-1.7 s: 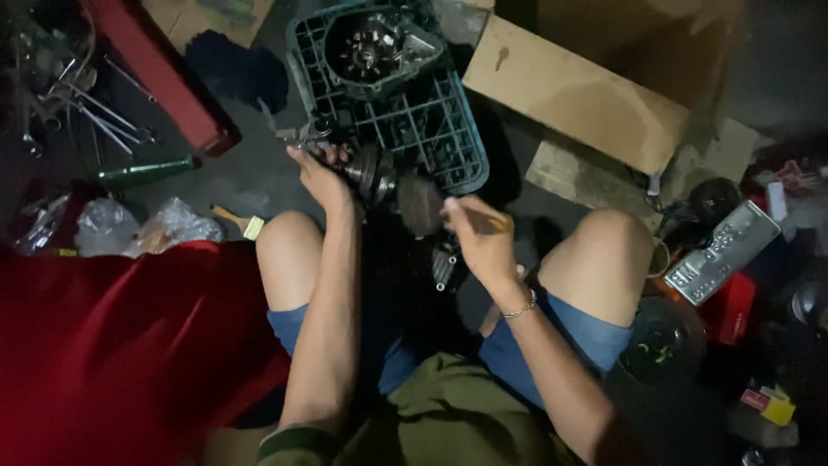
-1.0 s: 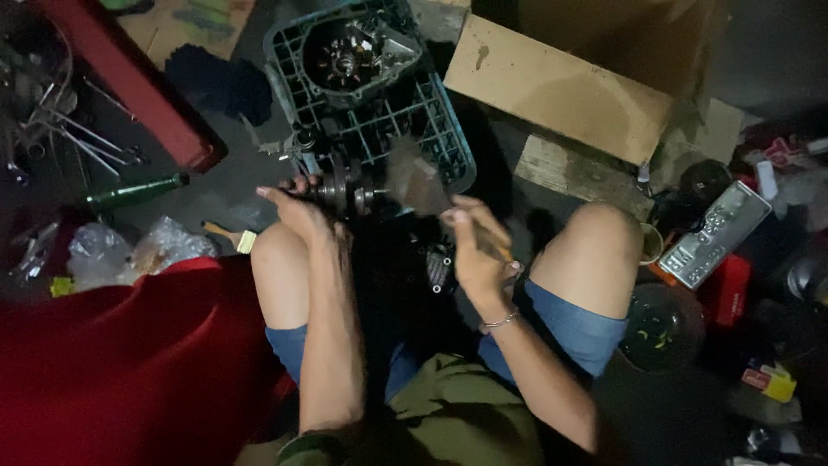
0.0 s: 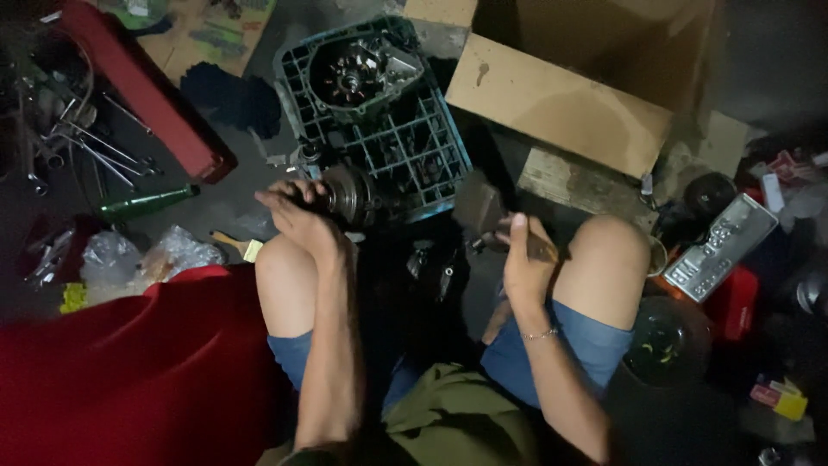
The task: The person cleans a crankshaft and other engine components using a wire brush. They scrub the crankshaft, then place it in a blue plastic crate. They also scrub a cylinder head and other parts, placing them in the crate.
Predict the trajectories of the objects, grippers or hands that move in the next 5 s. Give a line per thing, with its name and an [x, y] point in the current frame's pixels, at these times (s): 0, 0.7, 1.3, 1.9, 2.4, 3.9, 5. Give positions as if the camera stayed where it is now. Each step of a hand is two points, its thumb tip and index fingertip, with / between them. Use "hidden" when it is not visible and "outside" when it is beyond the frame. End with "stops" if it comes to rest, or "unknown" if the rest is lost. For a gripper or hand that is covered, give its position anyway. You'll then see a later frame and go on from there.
metal crankshaft: [347, 197] [403, 170] [399, 164] [396, 165] [387, 170] [351, 157] [357, 137]
wide flat brush: [498, 221] [492, 229] [482, 220] [506, 219] [522, 242] [435, 186] [497, 156]
left hand: [259, 190]/[295, 189] [373, 140]/[390, 151] [375, 143]/[390, 149] [431, 196]/[354, 160] [417, 180]/[361, 162] [331, 152]/[345, 143] [345, 128]/[355, 130]
right hand: [520, 214]/[505, 219] [518, 217]/[508, 221] [523, 209]/[503, 219] [558, 215]/[526, 223] [572, 244]/[543, 249] [477, 213]/[458, 206] [519, 172]/[512, 172]

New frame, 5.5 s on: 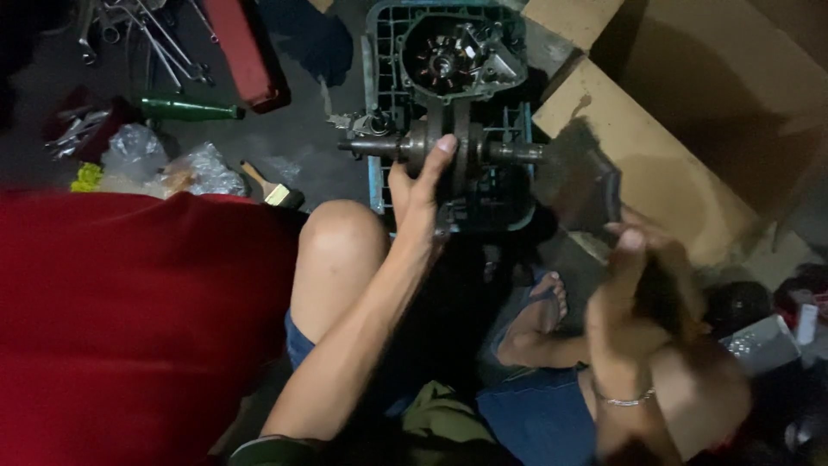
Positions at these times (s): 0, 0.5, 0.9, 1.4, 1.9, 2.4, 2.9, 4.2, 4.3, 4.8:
metal crankshaft: [446, 149] [426, 143] [434, 148] [423, 148] [433, 153] [432, 151] [468, 184] [478, 220] [479, 216] [484, 225]
wide flat brush: [613, 214] [592, 206] [595, 208] [594, 198] [547, 208] [563, 207] [568, 219] [604, 227] [589, 219] [613, 213]
left hand: [458, 126]/[436, 135] [448, 132]/[416, 135] [459, 139]/[424, 144] [471, 131]/[413, 139] [472, 135]/[427, 139] [469, 147]/[422, 145] [495, 215]/[461, 131] [493, 252]/[478, 153] [494, 247]/[475, 151] [489, 257]/[484, 158]
right hand: [619, 235]/[609, 233] [619, 225]/[597, 231] [589, 205]/[582, 211] [579, 196]/[571, 198] [545, 194]/[544, 195] [564, 197]/[559, 201] [650, 190]/[661, 188] [638, 193]/[632, 212] [636, 194]/[627, 211] [641, 198]/[650, 202]

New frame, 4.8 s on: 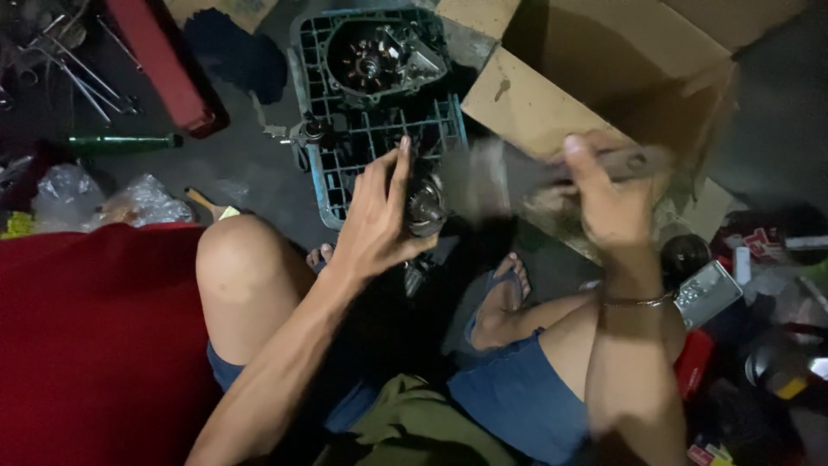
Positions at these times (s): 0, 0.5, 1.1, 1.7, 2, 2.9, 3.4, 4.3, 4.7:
metal crankshaft: [420, 203] [418, 203] [412, 196] [406, 178] [373, 153] [387, 125] [408, 173] [396, 179] [393, 175]
wide flat brush: [533, 175] [520, 190] [509, 190] [570, 144] [590, 142] [583, 165] [503, 187] [497, 223] [484, 211]
left hand: [433, 236]/[407, 138] [436, 229]/[402, 133] [433, 223]/[392, 131] [432, 207]/[361, 120] [400, 164]/[358, 118] [344, 146]/[364, 97] [370, 176]/[390, 161] [367, 189]/[399, 161] [359, 184]/[391, 158]
right hand: [552, 156]/[563, 160] [529, 146]/[525, 168] [531, 160]/[530, 174] [620, 130]/[613, 143] [661, 129]/[644, 138] [634, 152]/[616, 156] [526, 163]/[512, 182] [523, 191]/[514, 203] [532, 179]/[511, 186]

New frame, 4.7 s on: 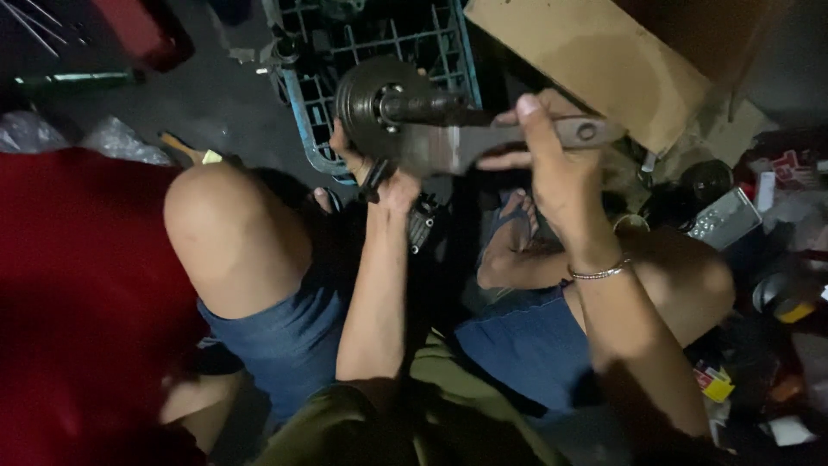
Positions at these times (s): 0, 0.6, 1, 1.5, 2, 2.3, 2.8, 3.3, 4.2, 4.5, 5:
metal crankshaft: [382, 106] [389, 113] [404, 116] [394, 119] [399, 120] [390, 120] [393, 123] [390, 128] [409, 122] [413, 134] [397, 127]
wide flat brush: [489, 142] [529, 101] [531, 116] [512, 159] [419, 205] [478, 194] [430, 213] [444, 226] [493, 177] [476, 183] [684, 85]
left hand: [342, 119]/[377, 85] [349, 124]/[383, 93] [358, 125]/[393, 95] [352, 121]/[390, 88] [352, 122]/[376, 99] [334, 115]/[369, 85] [344, 121]/[388, 88] [355, 125]/[386, 102] [383, 112]/[396, 99] [390, 114]/[406, 106] [371, 103]/[372, 79]
right hand: [549, 98]/[522, 110] [554, 69]/[539, 88] [552, 57]/[546, 75] [522, 117]/[524, 124] [422, 219]/[420, 214] [474, 217]/[474, 211] [426, 230]/[423, 227] [433, 242]/[429, 239] [501, 174]/[494, 184] [485, 178]/[481, 183] [742, 90]/[736, 98]

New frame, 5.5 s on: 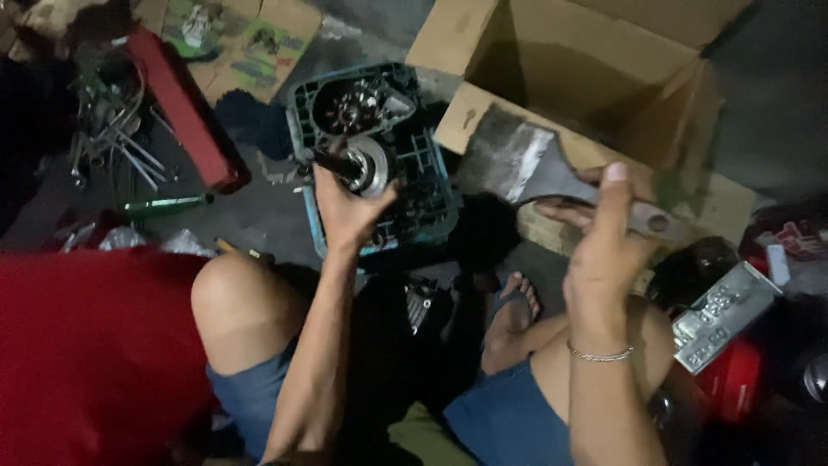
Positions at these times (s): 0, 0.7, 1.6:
metal crankshaft: [362, 167] [410, 183] [412, 170]
wide flat brush: [565, 181] [540, 180] [571, 170]
left hand: [396, 192]/[336, 147] [440, 212]/[392, 166] [386, 138]/[371, 80]
right hand: [629, 168]/[603, 177] [602, 174]/[587, 174] [636, 165]/[602, 174]

